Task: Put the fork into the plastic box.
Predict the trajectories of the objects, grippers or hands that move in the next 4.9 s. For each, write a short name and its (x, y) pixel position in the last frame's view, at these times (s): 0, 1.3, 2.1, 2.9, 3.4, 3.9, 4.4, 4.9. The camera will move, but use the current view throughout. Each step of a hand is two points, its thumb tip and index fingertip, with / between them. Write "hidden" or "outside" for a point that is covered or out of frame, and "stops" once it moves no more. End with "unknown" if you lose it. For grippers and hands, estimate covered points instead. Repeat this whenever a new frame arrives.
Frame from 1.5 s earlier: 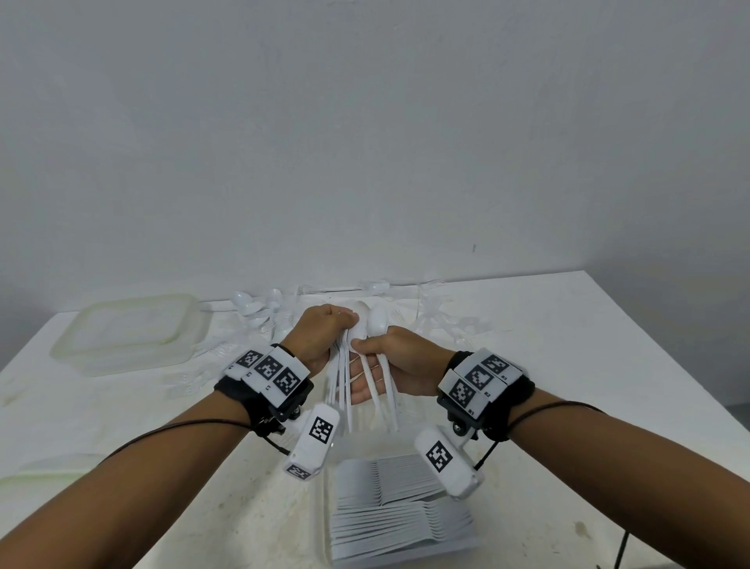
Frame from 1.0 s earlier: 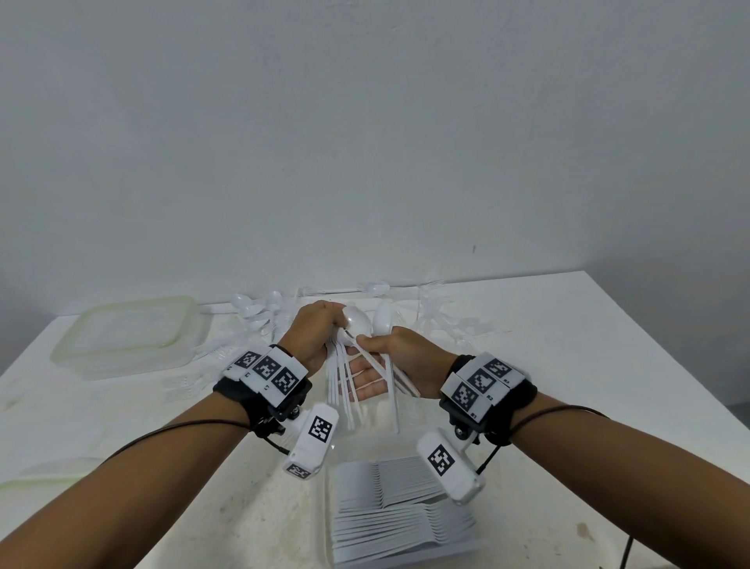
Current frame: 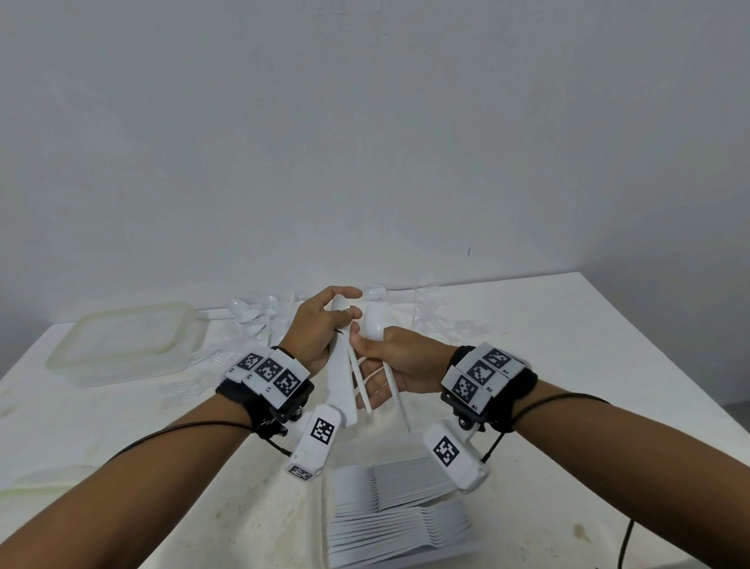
stack of white plastic spoons: (354, 358) (392, 365) (390, 409) (396, 470) (397, 482) stops
left hand: (353, 314)/(361, 298) (397, 369)/(381, 341) (362, 427)/(354, 433) (374, 485)/(386, 458) (374, 484)/(387, 467) (382, 471)/(381, 474) (378, 474)/(388, 461) (372, 478)/(386, 469)
right hand: (346, 333)/(341, 369) (381, 346)/(376, 325) (398, 406)/(400, 404) (419, 494)/(410, 455) (425, 474)/(418, 469) (422, 470)/(415, 466) (430, 467)/(417, 462) (434, 470)/(413, 461)

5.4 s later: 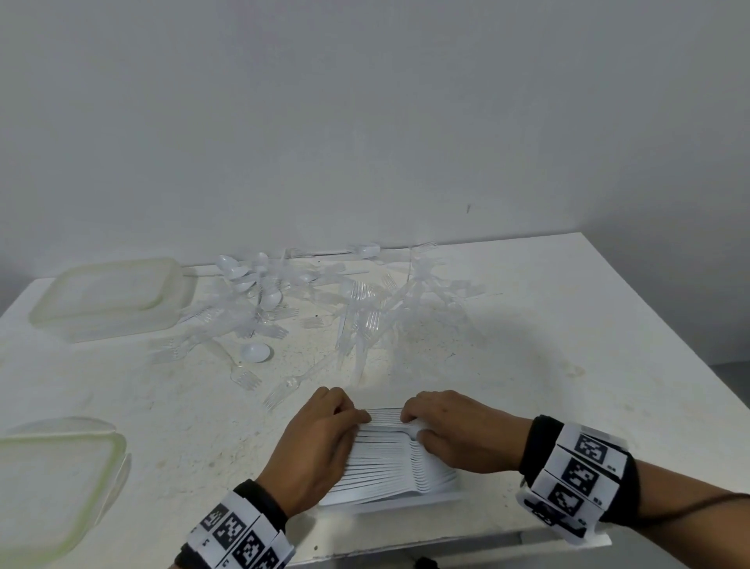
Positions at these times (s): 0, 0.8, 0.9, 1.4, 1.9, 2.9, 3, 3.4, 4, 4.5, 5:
bunch of white plastic spoons: hidden hidden hidden hidden hidden hidden hidden (256, 353) (243, 276) (236, 263) (245, 269)
left hand: (357, 425)/(371, 422) (353, 422)/(371, 419) (353, 421)/(371, 419) (363, 427)/(374, 424) (349, 433)/(366, 438) (294, 361)/(316, 364) (257, 337)/(279, 336) (242, 350)/(254, 341) (228, 289)/(231, 298) (216, 265)/(231, 262) (226, 272)/(226, 273)
right hand: (415, 426)/(399, 413) (411, 444)/(404, 422) (413, 442)/(404, 422) (411, 426)/(399, 418) (413, 422)/(400, 419) (409, 349)/(410, 359) (414, 329)/(413, 338) (413, 309)/(408, 316) (308, 262)/(302, 268) (276, 272)/(265, 274) (291, 280)/(283, 271)

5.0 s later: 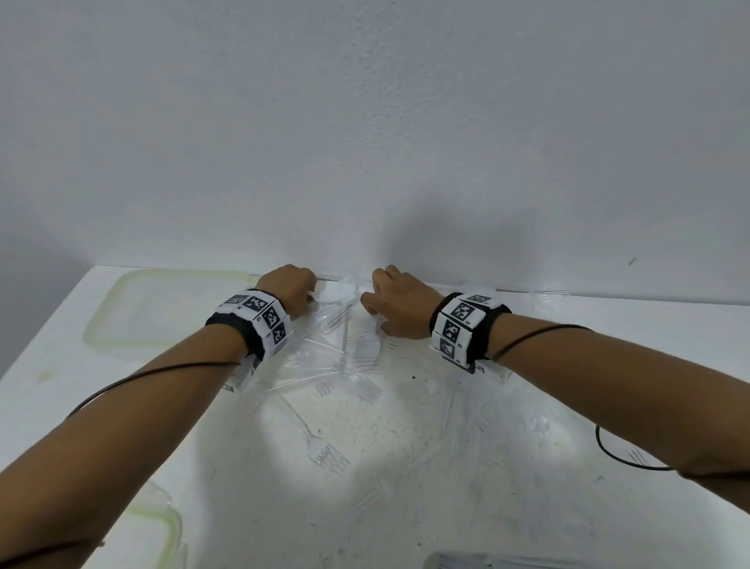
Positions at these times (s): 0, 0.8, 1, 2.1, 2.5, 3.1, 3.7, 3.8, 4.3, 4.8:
bunch of white plastic spoons: (327, 294) (341, 227) (330, 219) (374, 290) (389, 302) (381, 298) (346, 247) (335, 251) (339, 294) (333, 285)
small bunch of white plastic spoons: hidden hidden hidden hidden hidden hidden (453, 302) (455, 296) (372, 315) (361, 322)
left hand: (306, 297)/(305, 297) (339, 234)/(346, 230) (331, 229)/(327, 230) (366, 311)/(354, 299) (375, 317)/(380, 304) (370, 310)/(364, 309) (342, 262)/(335, 269) (330, 268)/(324, 273) (319, 315)/(319, 314) (321, 302)/(316, 302)
right hand: (385, 322)/(374, 306) (418, 334)/(408, 320) (408, 332)/(403, 324) (434, 372)/(428, 366) (499, 310)/(491, 315) (407, 330)/(396, 324) (467, 305)/(471, 309) (468, 300)/(482, 311) (388, 322)/(384, 323) (396, 318)/(388, 321)

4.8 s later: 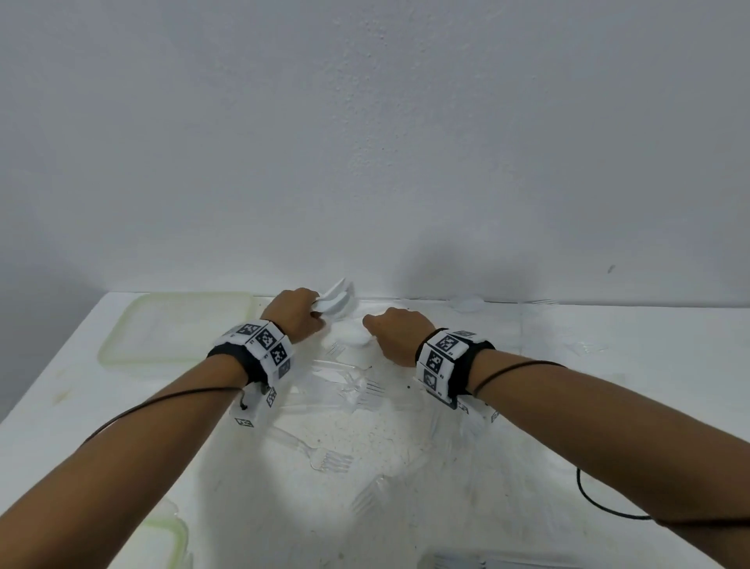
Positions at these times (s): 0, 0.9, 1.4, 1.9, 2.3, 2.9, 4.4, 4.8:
bunch of white plastic spoons: (329, 302) (342, 287) (352, 297) (354, 299) (353, 298) (382, 310) (460, 348) (460, 346)
small bunch of white plastic spoons: (356, 336) (372, 339) (381, 349) (397, 333) (448, 326) (504, 312) (479, 326) (479, 320)
left hand: (319, 318)/(314, 318) (350, 295)/(333, 302) (339, 317)/(337, 310) (346, 326)/(331, 303) (355, 328)/(341, 320) (380, 332)/(385, 337) (457, 364)/(442, 366) (452, 381)/(440, 366)
right hand: (390, 331)/(382, 334) (402, 334)/(394, 329) (415, 345)/(404, 345) (423, 336)/(424, 346) (469, 334)/(460, 339) (520, 332)/(516, 335) (499, 342)/(501, 341) (495, 336)/(502, 341)

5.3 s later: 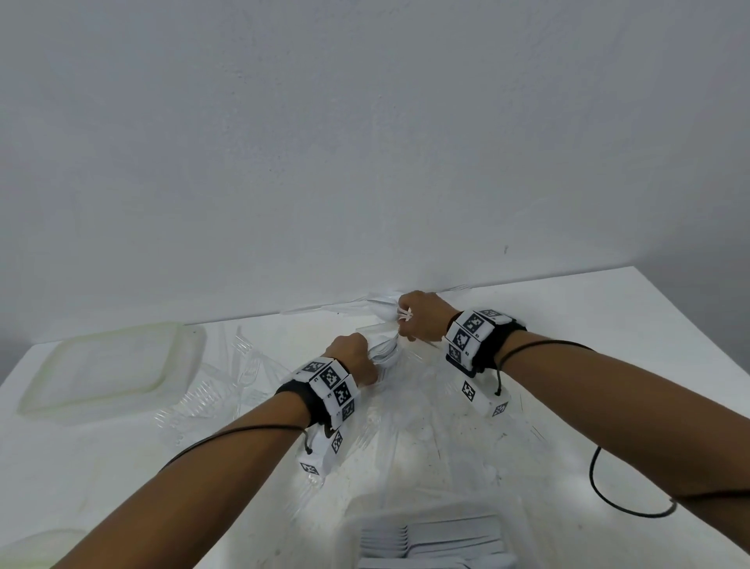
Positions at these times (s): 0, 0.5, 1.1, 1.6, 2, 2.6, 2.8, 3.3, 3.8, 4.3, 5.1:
bunch of white plastic spoons: (380, 344) (384, 354) (375, 359) (372, 360) (353, 346) (341, 348) (345, 347) (331, 334) (327, 340) (387, 328) (406, 379)
small bunch of white plastic spoons: (390, 310) (403, 314) (424, 328) (407, 316) (384, 299) (397, 297) (404, 314) (414, 308) (439, 304) (493, 320) hidden
left hand: (369, 373)/(361, 364) (378, 380)/(364, 368) (371, 393)/(360, 383) (365, 380)/(355, 377) (347, 372)/(336, 371) (329, 377)/(328, 379) (333, 382)/(337, 385) (340, 352)/(335, 366) (347, 366)/(336, 364) (410, 350)/(399, 351) (412, 444)/(433, 428)
right hand: (406, 328)/(409, 325) (425, 335)/(426, 331) (441, 347)/(442, 348) (428, 342)/(415, 337) (398, 327)/(390, 323) (405, 307)/(404, 325) (418, 332)/(413, 342) (411, 336)/(425, 341) (431, 329)/(437, 342) (474, 341)/(490, 352) (397, 368)/(378, 392)

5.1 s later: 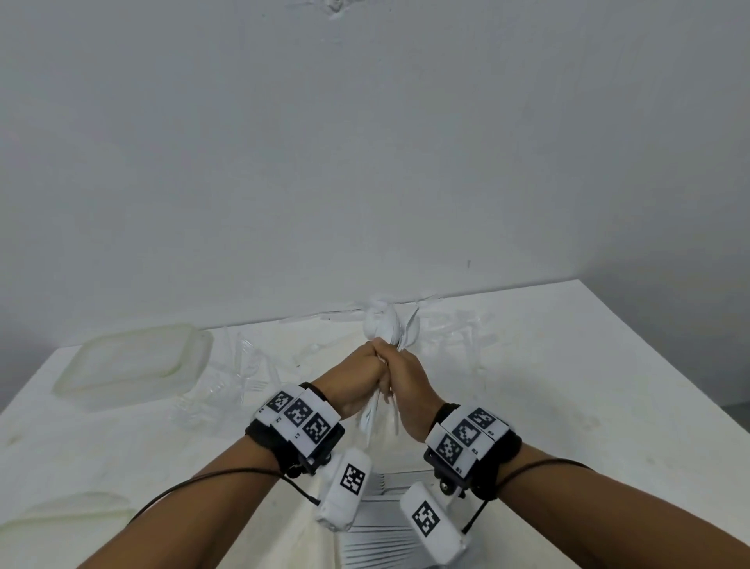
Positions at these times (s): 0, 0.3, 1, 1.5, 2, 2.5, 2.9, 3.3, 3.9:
bunch of white plastic spoons: (381, 346) (383, 360) (384, 361) (387, 360) (379, 367) (380, 374) stops
left hand: (383, 389)/(401, 383) (376, 392)/(391, 379) (405, 340)/(378, 293) (365, 348)/(378, 343) (341, 350)/(363, 352) (350, 353)/(370, 342) (351, 349)/(365, 343) (355, 320)/(362, 320) (353, 322)/(356, 327)
right hand: (374, 340)/(360, 362) (372, 365)/(360, 371) (367, 378)/(363, 373) (359, 361)/(360, 368) (355, 383)/(364, 372) (360, 378)/(362, 374) (353, 381)/(345, 376) (350, 383)/(350, 379) (356, 376)/(351, 381)

